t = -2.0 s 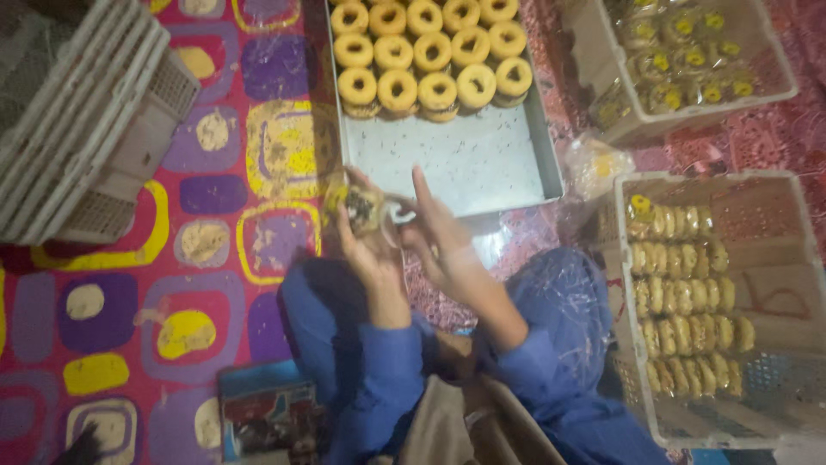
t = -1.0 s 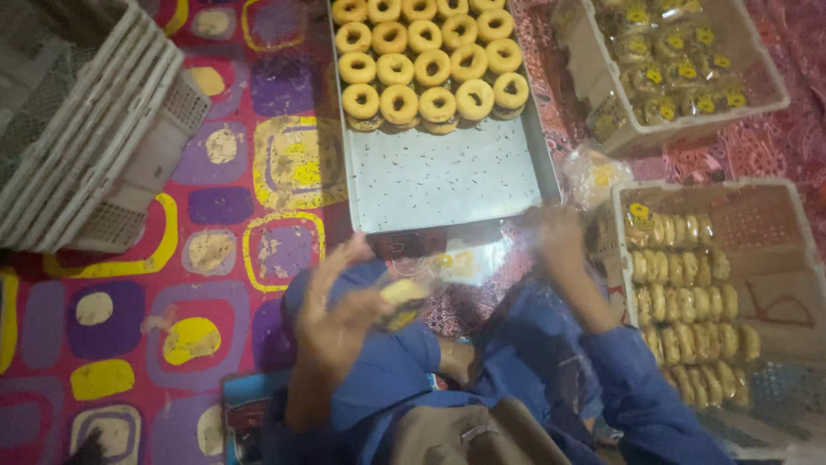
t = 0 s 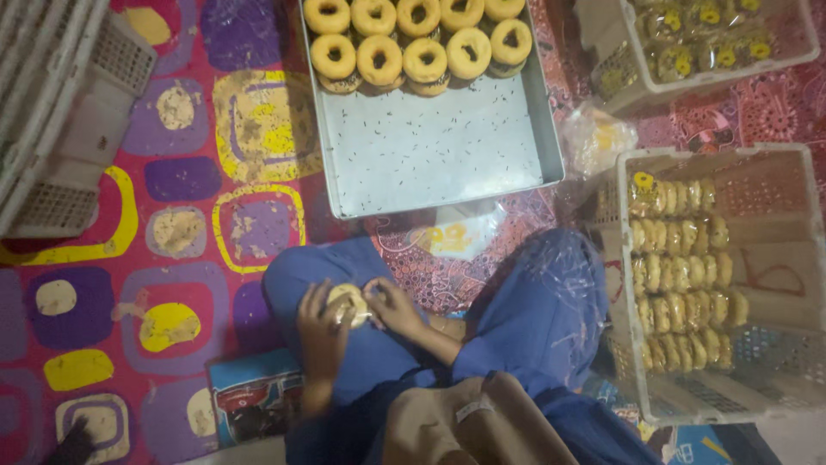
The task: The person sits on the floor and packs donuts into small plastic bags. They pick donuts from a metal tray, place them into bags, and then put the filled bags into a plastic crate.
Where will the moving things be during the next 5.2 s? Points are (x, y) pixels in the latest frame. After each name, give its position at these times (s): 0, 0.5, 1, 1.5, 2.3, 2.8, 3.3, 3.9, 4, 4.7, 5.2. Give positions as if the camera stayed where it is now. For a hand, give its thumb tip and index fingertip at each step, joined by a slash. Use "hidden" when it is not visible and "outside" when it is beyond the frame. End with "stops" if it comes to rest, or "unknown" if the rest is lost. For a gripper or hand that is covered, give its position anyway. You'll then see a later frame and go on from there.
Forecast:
donut in clear plastic bag: (346, 306) (363, 281) (386, 264) (394, 293) (341, 269) (404, 226) (406, 229) stops
chocolate sprinkle donut: (379, 59) (379, 59) (379, 59) (379, 59) (379, 59) (379, 59) (379, 59) (402, 143) (399, 218) (393, 235) (471, 365)
clear bag with yellow logo: hidden hidden hidden hidden hidden (443, 224) (361, 175) (284, 162) (315, 170) (367, 305) hidden
left hand: (361, 312)/(348, 291) (358, 299)/(331, 268) (370, 257)/(380, 249) (366, 277)/(366, 274) (332, 271)/(327, 278) (422, 225)/(404, 213) (351, 175)/(359, 159) (296, 167)/(303, 152) (316, 167)/(327, 151) (385, 221)/(388, 179) (469, 319)/(476, 305)
right hand: (365, 300)/(365, 292) (378, 285)/(382, 256) (403, 271)/(409, 263) (401, 267)/(407, 236) (413, 228)/(419, 226) (462, 226)/(457, 220) (394, 217)/(386, 176) (398, 166)/(446, 80) (406, 234)/(469, 150) (433, 256)/(487, 198) (508, 293)/(494, 274)

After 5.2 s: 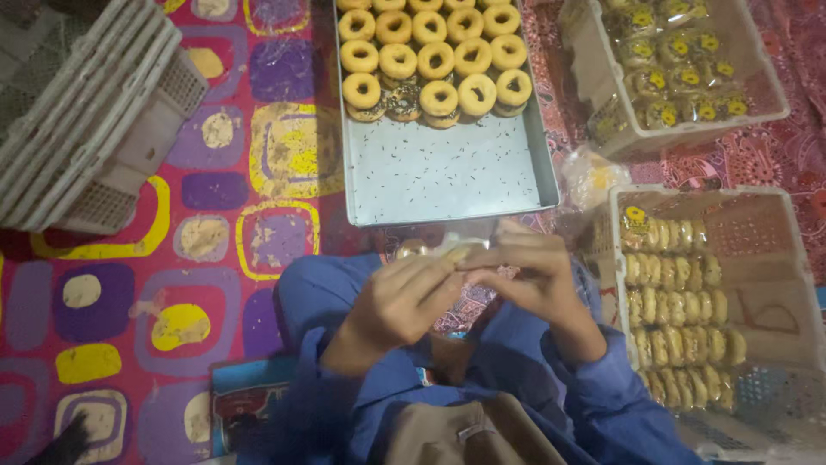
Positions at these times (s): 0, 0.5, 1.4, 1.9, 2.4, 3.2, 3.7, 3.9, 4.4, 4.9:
chocolate sprinkle donut: (445, 262) (387, 314) (408, 258) (653, 287) (638, 258) (636, 268) stops
chocolate sprinkle donut: (439, 98) (439, 98) (439, 98) (439, 98) (439, 98) (439, 98) (425, 106) (425, 107) (423, 238) (384, 218)
clear bag with yellow logo: (448, 258) (387, 311) (407, 260) (649, 284) (638, 259) (636, 266) stops
clear bag with yellow logo: hidden hidden hidden hidden hidden (469, 282) (315, 241) (313, 231) (379, 223) (384, 223)
left hand: (453, 287)/(458, 270) (366, 251)/(366, 251) (421, 265)/(403, 251) (529, 352)/(548, 336) (409, 303)/(413, 289) (473, 275)/(469, 276) (292, 238)/(300, 232) (293, 228)/(302, 219) (352, 215)/(358, 199) (395, 237)/(388, 179)
right hand: (487, 274)/(474, 255) (450, 282)/(442, 253) (424, 268)/(427, 266) (657, 283)/(658, 283) (606, 257)/(618, 254) (473, 300)/(463, 285) (409, 134)/(390, 119) (419, 117)/(412, 97) (429, 265)/(469, 213) (439, 258)/(465, 216)

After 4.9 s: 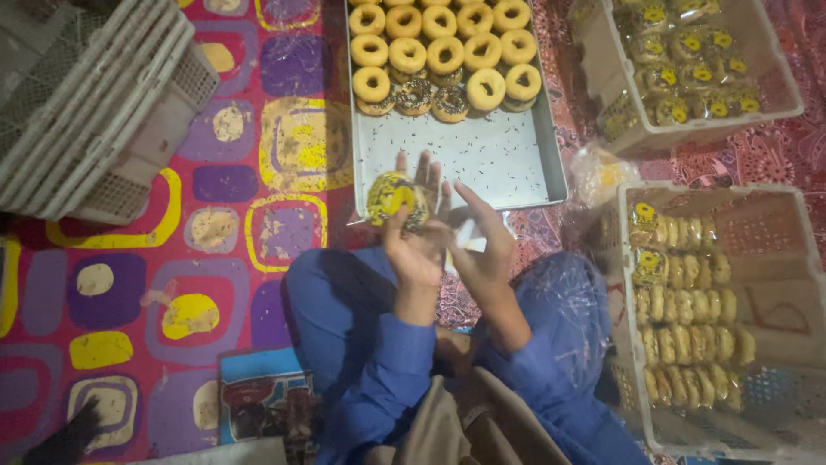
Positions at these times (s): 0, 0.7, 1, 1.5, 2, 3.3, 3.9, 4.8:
chocolate sprinkle donut: (396, 201) (464, 260) (454, 275) (376, 281) (357, 286) (416, 240) stops
chocolate sprinkle donut: (485, 89) (485, 89) (485, 89) (485, 89) (485, 89) (485, 89) (446, 250) (472, 321)
clear bag with yellow logo: (398, 201) (469, 256) (455, 273) (376, 280) (357, 285) (416, 240) stops
clear bag with yellow logo: hidden hidden hidden hidden hidden (333, 224) (372, 209) (475, 310)
left hand: (407, 218)/(401, 162) (470, 282)/(462, 273) (427, 293)/(429, 283) (359, 260)/(358, 261) (342, 281)/(337, 284) (327, 208)/(329, 207) (342, 210)/(364, 194) (463, 266)/(464, 267)
right hand: (450, 239)/(477, 197) (483, 286)/(484, 264) (490, 286)/(488, 270) (392, 275)/(393, 247) (383, 282)/(381, 292) (465, 150)/(467, 132) (437, 261)/(494, 200) (495, 278)/(497, 229)

